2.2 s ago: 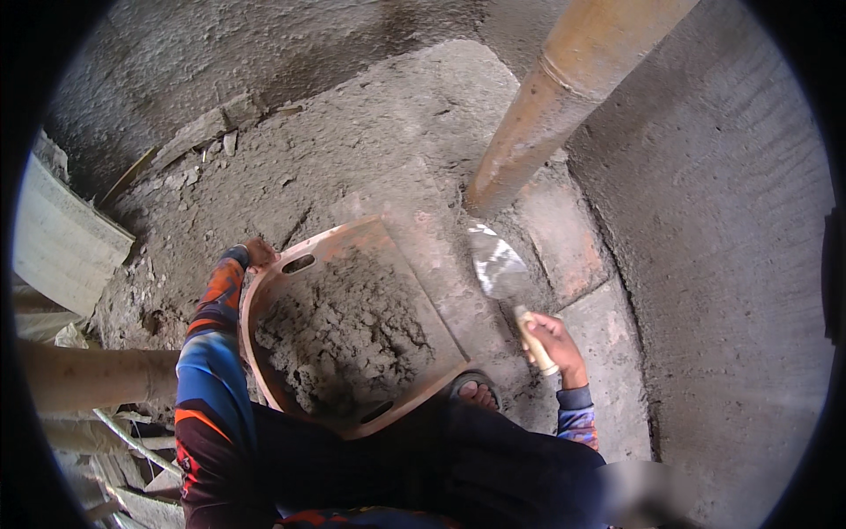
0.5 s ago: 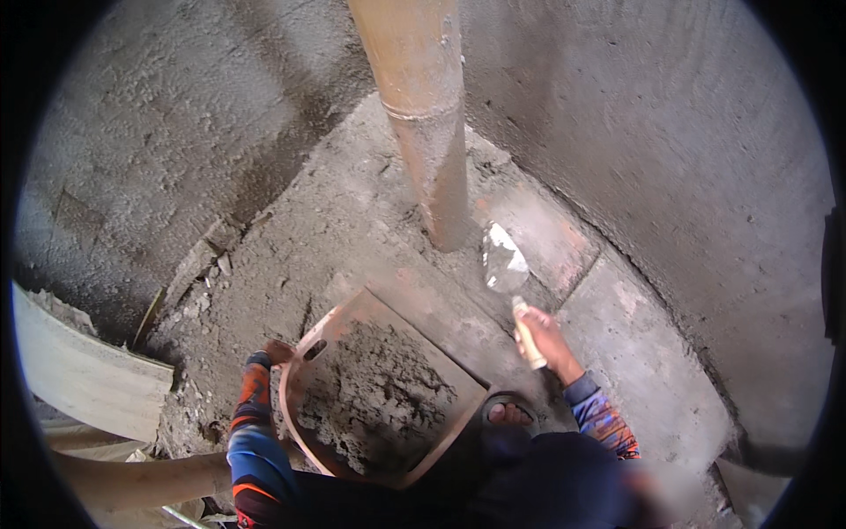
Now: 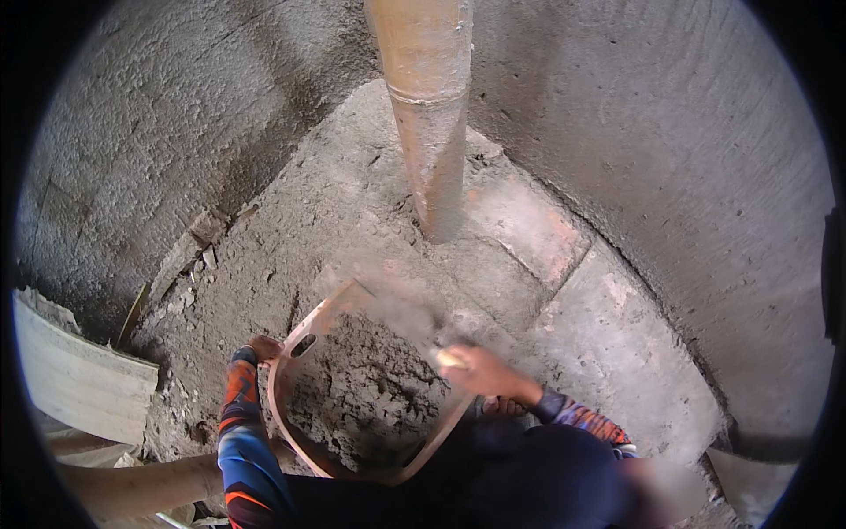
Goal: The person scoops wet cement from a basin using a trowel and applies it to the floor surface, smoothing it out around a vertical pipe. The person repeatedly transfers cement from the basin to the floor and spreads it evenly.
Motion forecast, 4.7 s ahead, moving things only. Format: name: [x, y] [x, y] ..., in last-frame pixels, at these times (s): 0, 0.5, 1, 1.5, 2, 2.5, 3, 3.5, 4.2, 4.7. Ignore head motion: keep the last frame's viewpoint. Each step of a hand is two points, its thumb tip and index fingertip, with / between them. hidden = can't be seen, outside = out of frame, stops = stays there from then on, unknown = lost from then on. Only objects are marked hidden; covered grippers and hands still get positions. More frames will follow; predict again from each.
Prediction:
metal trowel with pale wooden handle: [420, 336] [551, 247] [533, 216] [496, 171] [520, 252] [394, 283] [362, 344] [524, 293] [477, 163] [473, 174]
left hand: [287, 346]/[285, 348] [289, 346]/[291, 350] [286, 349]/[287, 354] [287, 346]/[287, 351] [280, 354]/[276, 354] [297, 336]/[297, 339] [277, 362]/[275, 368] [290, 336]/[287, 348] stops
right hand: [453, 370]/[450, 359] [560, 267]/[559, 275] [550, 226]/[558, 230] [508, 184]/[513, 184] [558, 272]/[563, 269] [463, 328]/[461, 302] [416, 358]/[407, 332] [542, 328]/[540, 325] [480, 179]/[484, 175] [482, 191]/[485, 186]

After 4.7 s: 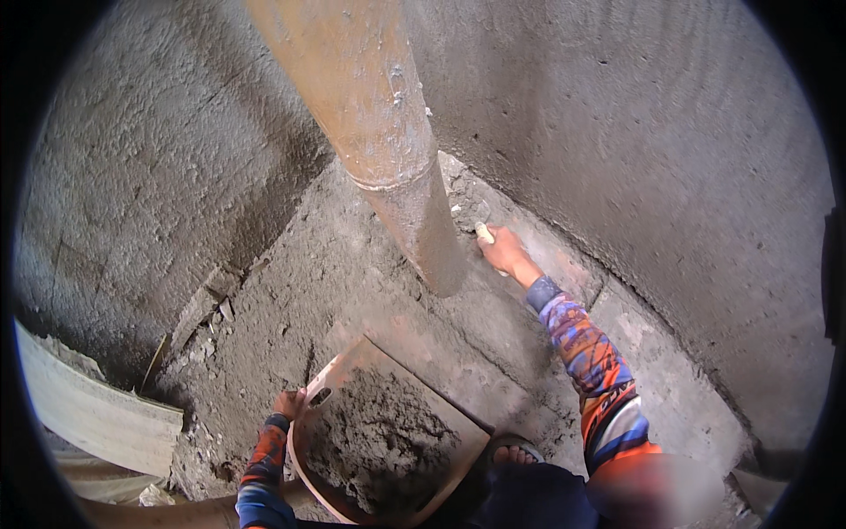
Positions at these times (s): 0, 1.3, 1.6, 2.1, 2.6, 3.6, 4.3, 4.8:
metal trowel with pale wooden handle: [473, 220] [561, 317] [520, 357] [356, 461] [377, 466] [459, 368] [552, 267] [514, 239]
left hand: [306, 390]/[304, 400] [319, 382]/[313, 393] [311, 374]/[309, 387] [279, 398]/[280, 409] [287, 389]/[287, 395] [327, 377]/[325, 378] [310, 393]/[308, 388] [291, 314]/[290, 311]
right hand: [484, 238]/[487, 231] [592, 342]/[587, 326] [566, 388]/[558, 362] [412, 470]/[384, 456] [418, 473]/[392, 458] [509, 396]/[512, 363] [574, 298]/[578, 292] [535, 268]/[538, 259]

